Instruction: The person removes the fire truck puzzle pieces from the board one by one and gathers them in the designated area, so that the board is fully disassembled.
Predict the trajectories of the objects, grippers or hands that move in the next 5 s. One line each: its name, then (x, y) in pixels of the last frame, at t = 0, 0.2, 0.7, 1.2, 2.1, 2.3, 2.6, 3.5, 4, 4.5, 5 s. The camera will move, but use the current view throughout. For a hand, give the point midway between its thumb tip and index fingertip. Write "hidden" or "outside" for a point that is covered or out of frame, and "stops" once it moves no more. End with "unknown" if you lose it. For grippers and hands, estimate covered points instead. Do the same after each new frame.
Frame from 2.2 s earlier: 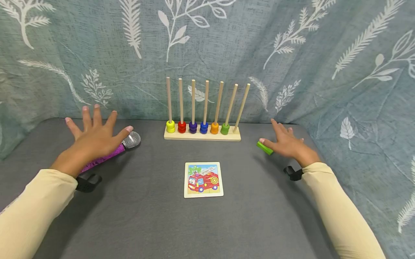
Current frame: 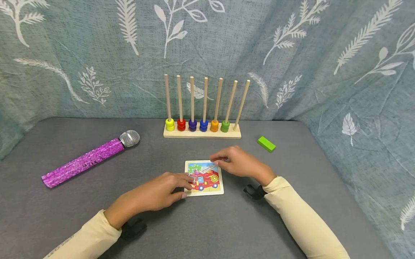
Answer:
puzzle piece with green tree and sky: (193, 168) (193, 168) (193, 168) (193, 168) (193, 168) (193, 167) (193, 166) (199, 160) (215, 157) (226, 156) (231, 157)
right hand: (204, 159) (199, 161) (191, 163) (186, 163) (185, 163) (185, 163) (185, 161) (192, 155) (208, 151) (219, 150) (223, 152)

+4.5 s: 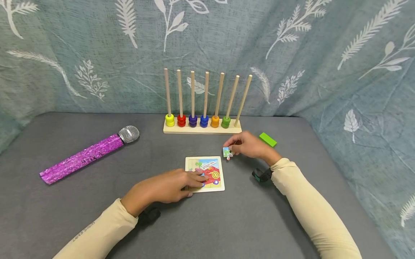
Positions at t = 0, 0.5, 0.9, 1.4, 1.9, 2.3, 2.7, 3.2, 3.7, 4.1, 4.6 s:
right hand: (219, 147) (223, 149) (224, 147) (218, 145) (206, 150) (201, 153) (192, 157) (191, 160) (191, 160) (189, 161) (187, 160)

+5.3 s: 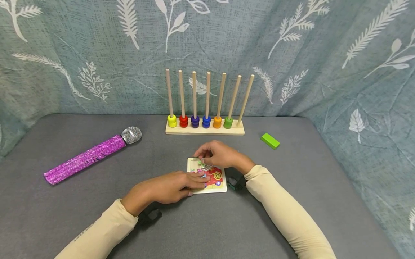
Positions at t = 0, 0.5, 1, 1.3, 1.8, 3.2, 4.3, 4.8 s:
puzzle piece with foliage and ladder base: (202, 163) (203, 163) (205, 162) (205, 162) (208, 159) (233, 154) (247, 155) (247, 155)
right hand: (191, 158) (194, 158) (196, 159) (197, 159) (199, 154) (222, 149) (237, 149) (238, 150)

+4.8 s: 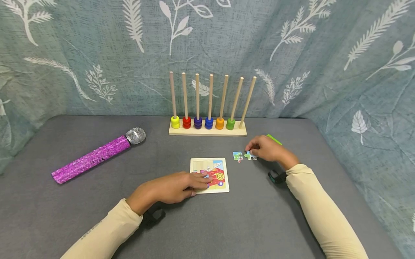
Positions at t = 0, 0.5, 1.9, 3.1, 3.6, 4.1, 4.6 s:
puzzle piece with blue sky and ladder tip: (218, 165) (218, 165) (218, 165) (218, 164) (218, 163) (219, 163) (226, 158)
right hand: (240, 151) (231, 148) (206, 162) (207, 158) (207, 157) (209, 158) (217, 152)

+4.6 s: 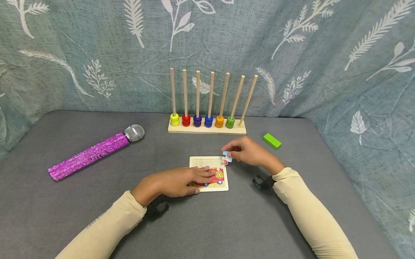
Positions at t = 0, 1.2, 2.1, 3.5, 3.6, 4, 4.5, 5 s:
puzzle piece with blue sky and ladder tip: (226, 157) (259, 151) (264, 155) stops
right hand: (217, 151) (247, 147) (252, 151) (241, 148) (239, 149) (231, 152) (217, 157) (207, 162)

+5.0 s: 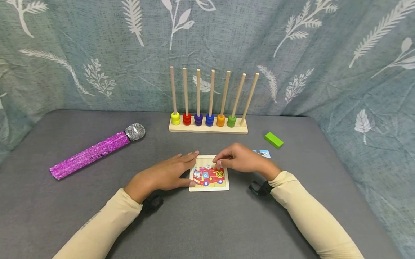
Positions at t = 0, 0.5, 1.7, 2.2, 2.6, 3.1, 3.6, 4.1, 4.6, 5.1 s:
puzzle piece with red truck windshield: (198, 173) (198, 173) (198, 173) (199, 172) (200, 171) (209, 160) (218, 156) (226, 155) (231, 156) (232, 157)
left hand: (189, 169) (189, 169) (189, 169) (189, 169) (189, 169) (190, 170) (192, 169) (192, 176) (192, 179) (192, 181)
right hand: (208, 162) (197, 164) (194, 165) (193, 165) (192, 166) (202, 154) (211, 151) (219, 150) (224, 151) (225, 153)

